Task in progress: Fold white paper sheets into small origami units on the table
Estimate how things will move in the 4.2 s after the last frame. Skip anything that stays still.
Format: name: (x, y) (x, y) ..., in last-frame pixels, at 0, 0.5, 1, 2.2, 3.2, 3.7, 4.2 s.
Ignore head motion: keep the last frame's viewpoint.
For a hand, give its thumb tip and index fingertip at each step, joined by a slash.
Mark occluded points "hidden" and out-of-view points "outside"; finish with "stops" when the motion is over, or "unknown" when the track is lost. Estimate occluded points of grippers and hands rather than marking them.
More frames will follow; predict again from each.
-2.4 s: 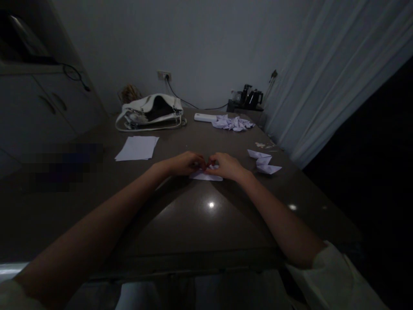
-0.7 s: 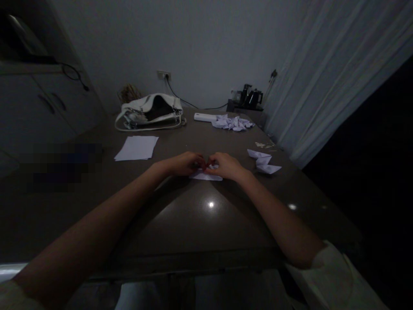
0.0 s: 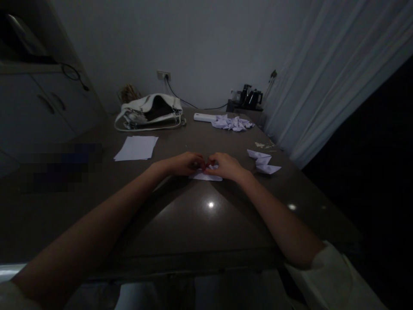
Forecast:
left hand: (194, 170)/(204, 172) (193, 169)/(204, 171) (194, 171)/(204, 171) (197, 169)/(203, 171) outside outside outside/(148, 293)

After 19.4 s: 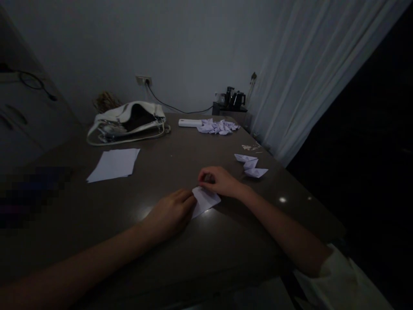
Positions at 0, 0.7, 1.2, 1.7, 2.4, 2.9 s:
partly folded white paper sheet: (202, 201) (203, 214) (201, 219) stops
left hand: (191, 206)/(194, 207) (198, 223)/(199, 231) (197, 224)/(203, 223) (199, 224)/(203, 226) (197, 227)/(203, 228) (195, 223)/(201, 229)
right hand: (201, 186)/(201, 183) (196, 201)/(196, 197) (207, 210)/(202, 212) (206, 215)/(206, 221) (207, 220)/(204, 225) (210, 220)/(208, 225)

